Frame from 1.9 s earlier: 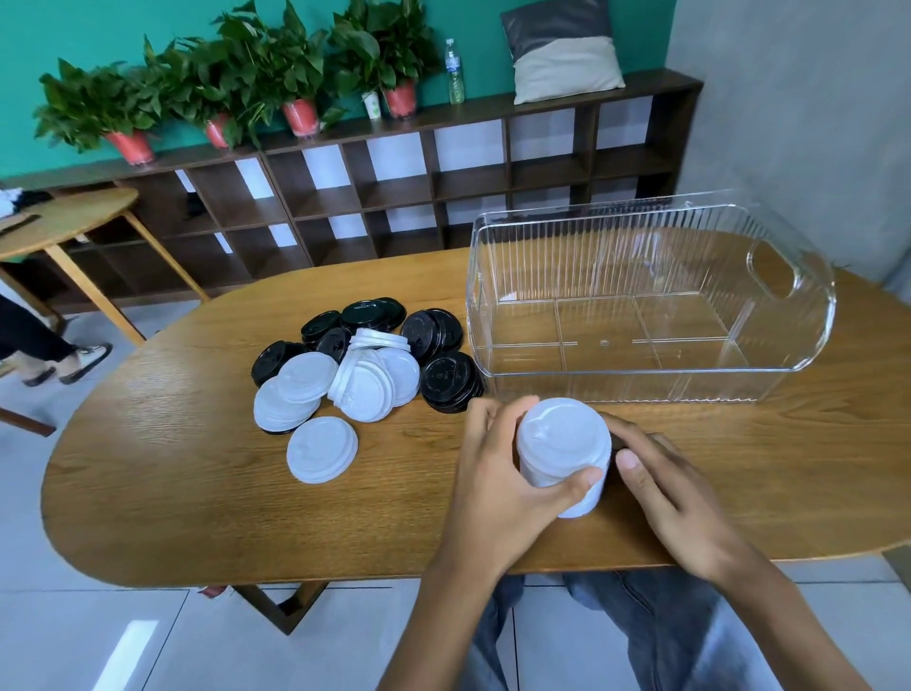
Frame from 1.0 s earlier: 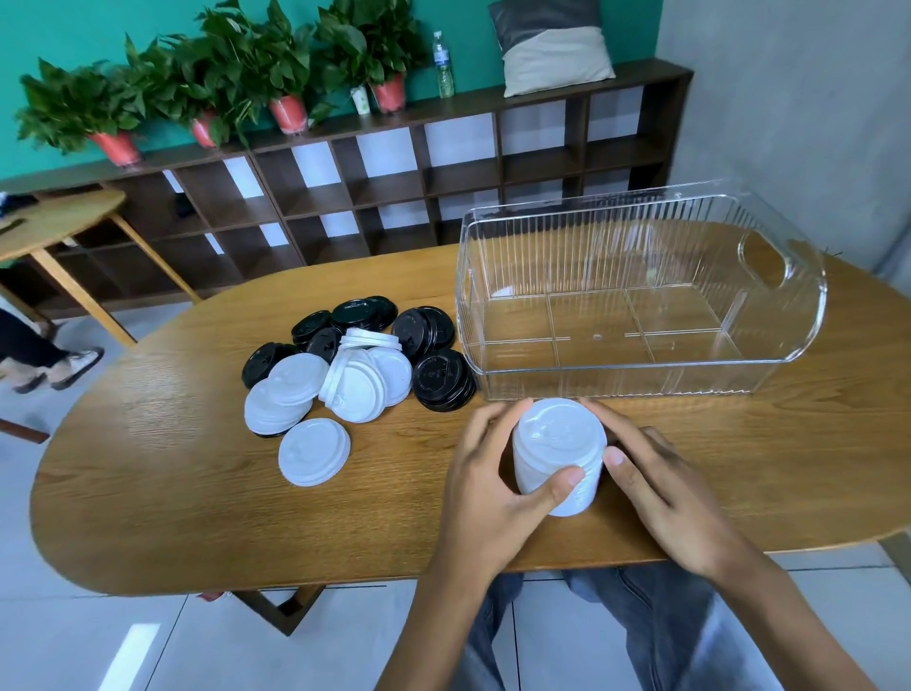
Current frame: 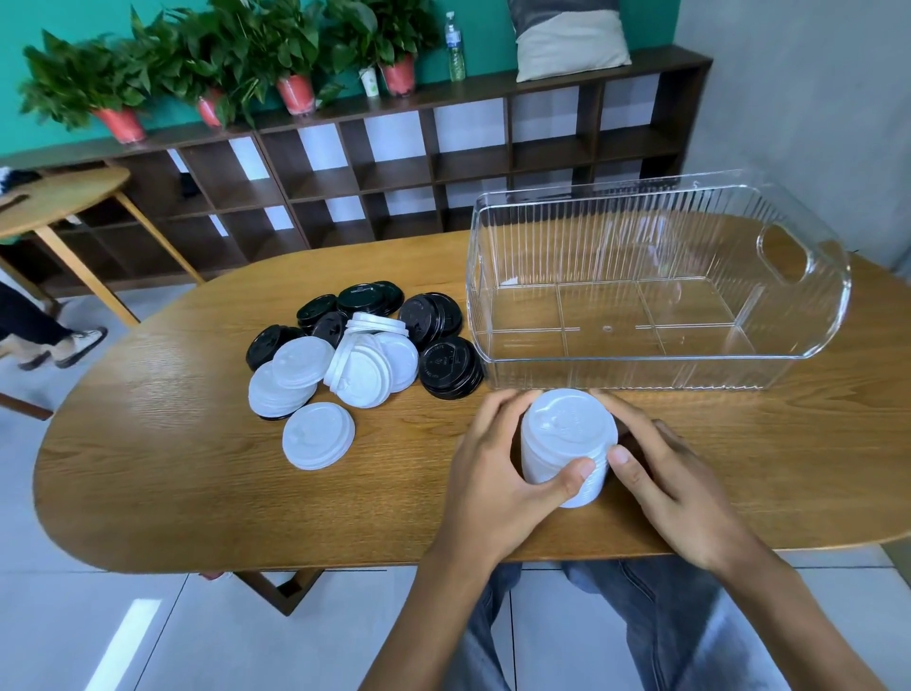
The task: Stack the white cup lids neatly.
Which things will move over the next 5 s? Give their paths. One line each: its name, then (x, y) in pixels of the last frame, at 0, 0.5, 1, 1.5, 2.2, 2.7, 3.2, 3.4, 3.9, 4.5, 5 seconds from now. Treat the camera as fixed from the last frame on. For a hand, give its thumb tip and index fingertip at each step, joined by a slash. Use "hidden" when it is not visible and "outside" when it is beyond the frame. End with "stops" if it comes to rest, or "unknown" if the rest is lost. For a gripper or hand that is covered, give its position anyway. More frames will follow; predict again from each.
white cup lid: (316, 433) (316, 433) (322, 433) (326, 429) (379, 416) (569, 419) (576, 424) (579, 424) (575, 426) stops
left hand: (590, 461)/(549, 394) (585, 460)/(546, 393) (349, 423)/(328, 394) (349, 452)/(302, 403) (392, 448)/(342, 393) (574, 466)/(532, 369) (584, 472)/(544, 371) (589, 474)/(548, 371) (589, 476)/(543, 380) (585, 469)/(542, 391) (343, 431)/(311, 401)

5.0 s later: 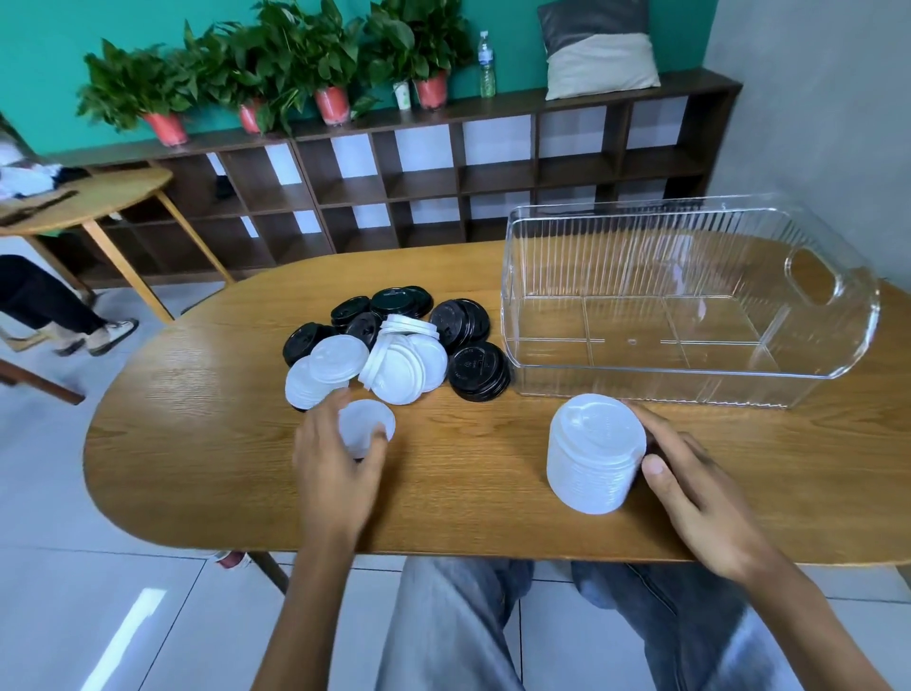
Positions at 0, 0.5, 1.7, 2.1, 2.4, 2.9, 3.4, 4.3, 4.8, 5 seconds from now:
white cup lid: (364, 427) (367, 426) (594, 414) (606, 422) (610, 423) stops
left hand: (377, 425)/(348, 395) (390, 449)/(335, 397) (592, 461)/(551, 358) (604, 471)/(572, 365) (616, 469)/(581, 377) (614, 473)/(577, 382) (619, 472)/(583, 379) (614, 470)/(584, 385) (611, 467)/(575, 392) (613, 464)/(574, 389)
right hand: (649, 457)/(623, 406) (649, 452)/(618, 413) (645, 451)/(618, 411) (653, 448)/(621, 410) (652, 447)/(635, 391) (648, 446)/(627, 401) stops

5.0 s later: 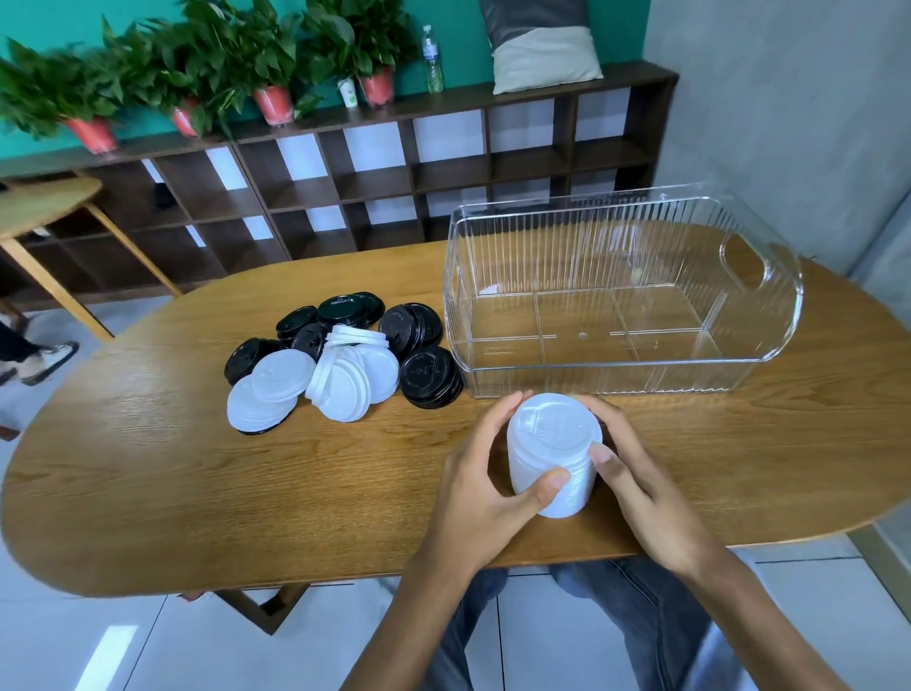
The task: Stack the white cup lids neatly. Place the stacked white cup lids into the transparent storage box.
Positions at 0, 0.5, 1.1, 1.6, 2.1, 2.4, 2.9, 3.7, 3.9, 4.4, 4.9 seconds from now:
tall stack of white cup lids: (552, 457) (554, 457) (553, 458) (555, 461) (550, 464) (549, 422) (524, 251) (502, 293) stops
left hand: (561, 465)/(521, 391) (453, 420)/(461, 404) (450, 427)/(458, 415) (426, 420)/(433, 404) (427, 431)/(436, 419) stops
right hand: (591, 441)/(567, 401) (600, 457)/(596, 383) (535, 460)/(540, 400) (536, 477)/(542, 400) (532, 483)/(540, 401) (535, 438)/(541, 360) (504, 240)/(524, 203) (487, 287)/(498, 257) (485, 286)/(498, 255) (484, 285)/(500, 250) (483, 282)/(513, 234)

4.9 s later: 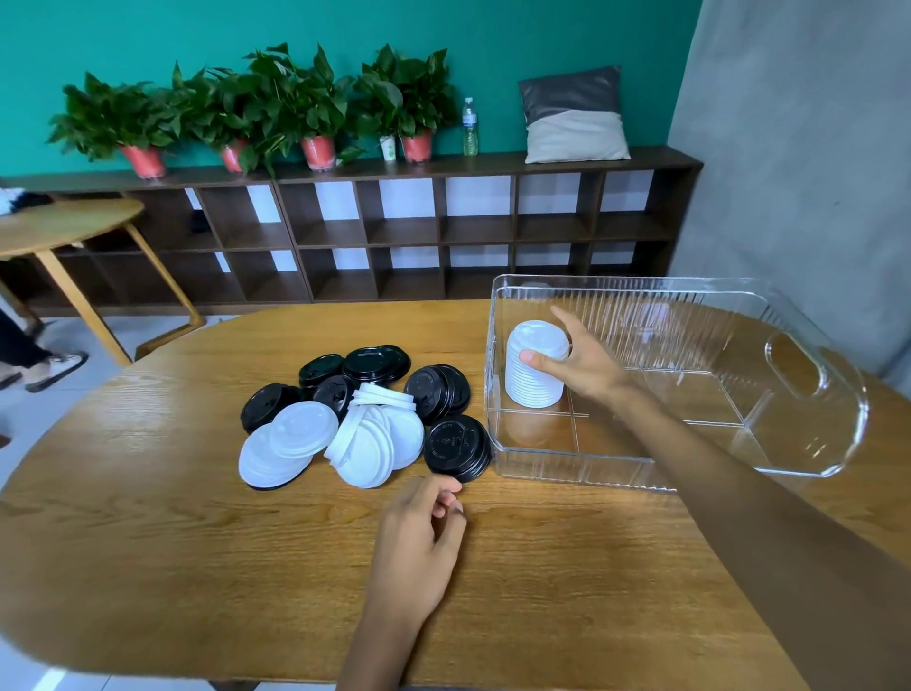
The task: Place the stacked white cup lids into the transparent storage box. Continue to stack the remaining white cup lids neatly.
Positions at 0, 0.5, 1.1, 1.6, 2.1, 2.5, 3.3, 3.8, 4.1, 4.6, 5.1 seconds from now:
white cup lid: (366, 453) (366, 453) (362, 448) (407, 503) (532, 547) (535, 554) (535, 554) (537, 571) (536, 569) (534, 566) hidden
white cup lid: hidden hidden hidden (355, 446) (355, 446) (355, 446) (334, 444) (531, 537) (534, 550) (554, 518) (536, 550)
left hand: (454, 513)/(466, 495) (421, 526)/(423, 510) (394, 465)/(352, 415) (436, 537)/(381, 470) (550, 591)/(492, 476) (382, 484)/(353, 449) (340, 464)/(309, 449) (521, 581)/(502, 482) (526, 591)/(514, 486) (527, 597)/(515, 480) (531, 595)/(511, 477)
right hand: (521, 355)/(552, 308) (561, 541)/(562, 511) (554, 552)/(552, 523) (556, 547)/(552, 525) (554, 550)/(550, 514) (539, 605)/(543, 498) (536, 601)/(540, 511) (541, 611)/(547, 485) (544, 596)/(542, 498) (562, 555)/(566, 492) (556, 578)/(542, 502)

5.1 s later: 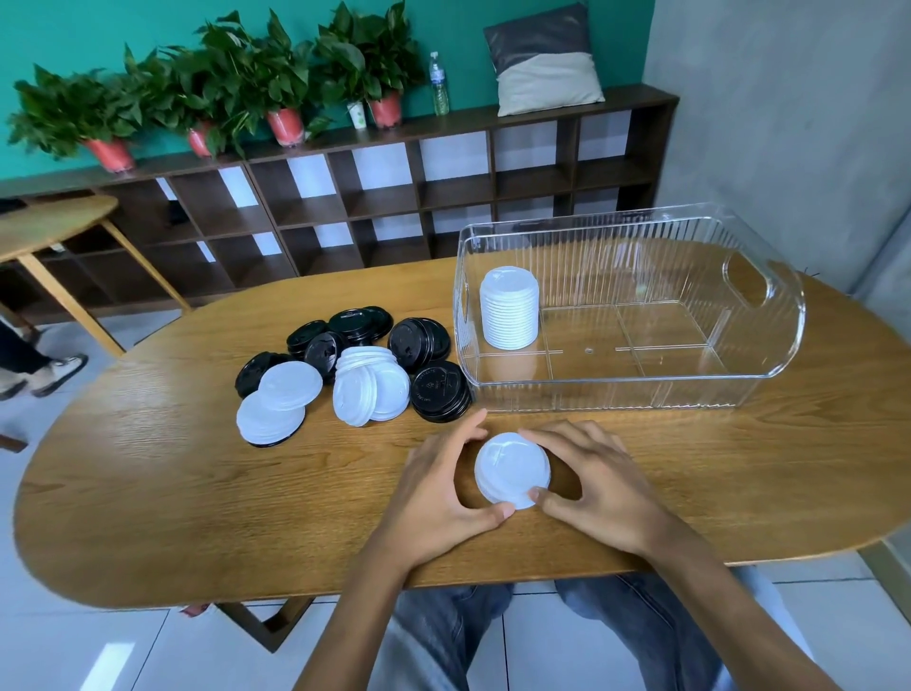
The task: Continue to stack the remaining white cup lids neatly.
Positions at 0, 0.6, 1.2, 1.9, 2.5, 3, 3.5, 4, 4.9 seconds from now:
white cup lid: (354, 396) (354, 396) (350, 395) (503, 459) (510, 461) stops
white cup lid: (386, 390) (386, 390) (386, 390) (386, 390) (386, 390) (386, 390) (386, 390) (371, 404) (429, 455)
left hand: (510, 506)/(486, 407) (517, 504)/(491, 414) (380, 403)/(336, 394) (530, 500)/(489, 423) (519, 493)/(492, 428) (518, 502)/(489, 424) (390, 415)/(371, 376) (389, 426)/(348, 381) (447, 486)/(411, 420)
right hand: (530, 488)/(517, 428) (520, 492)/(516, 431) (523, 497)/(520, 428) (533, 457)/(523, 415) (540, 467)/(524, 431) (530, 489)/(519, 433) (524, 488)/(523, 424) (523, 485)/(522, 426) (517, 504)/(517, 427)

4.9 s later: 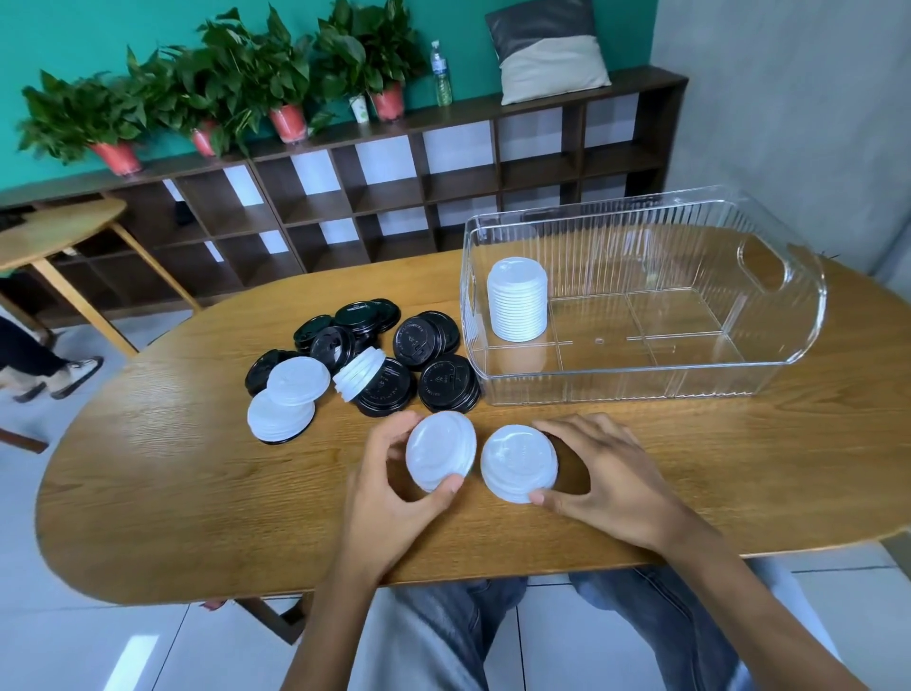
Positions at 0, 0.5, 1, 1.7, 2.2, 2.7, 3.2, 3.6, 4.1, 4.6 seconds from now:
white cup lid: (440, 450) (510, 464) stops
white cup lid: (356, 368) (356, 368) (356, 368) (356, 368) (356, 368) (356, 368) (349, 363) (358, 356) (374, 368) (464, 451)
left hand: (459, 481)/(420, 415) (524, 503)/(491, 421) (519, 503)/(498, 422) (521, 504)/(494, 423) (521, 506)/(493, 421) (346, 390)/(320, 369) (361, 376)/(342, 362) (367, 380)/(352, 363) (384, 411)/(364, 382) (469, 495)/(439, 412)
right hand: (530, 498)/(528, 420) (531, 502)/(530, 408) (540, 483)/(525, 420) (538, 493)/(526, 438) (535, 491)/(523, 430) stops

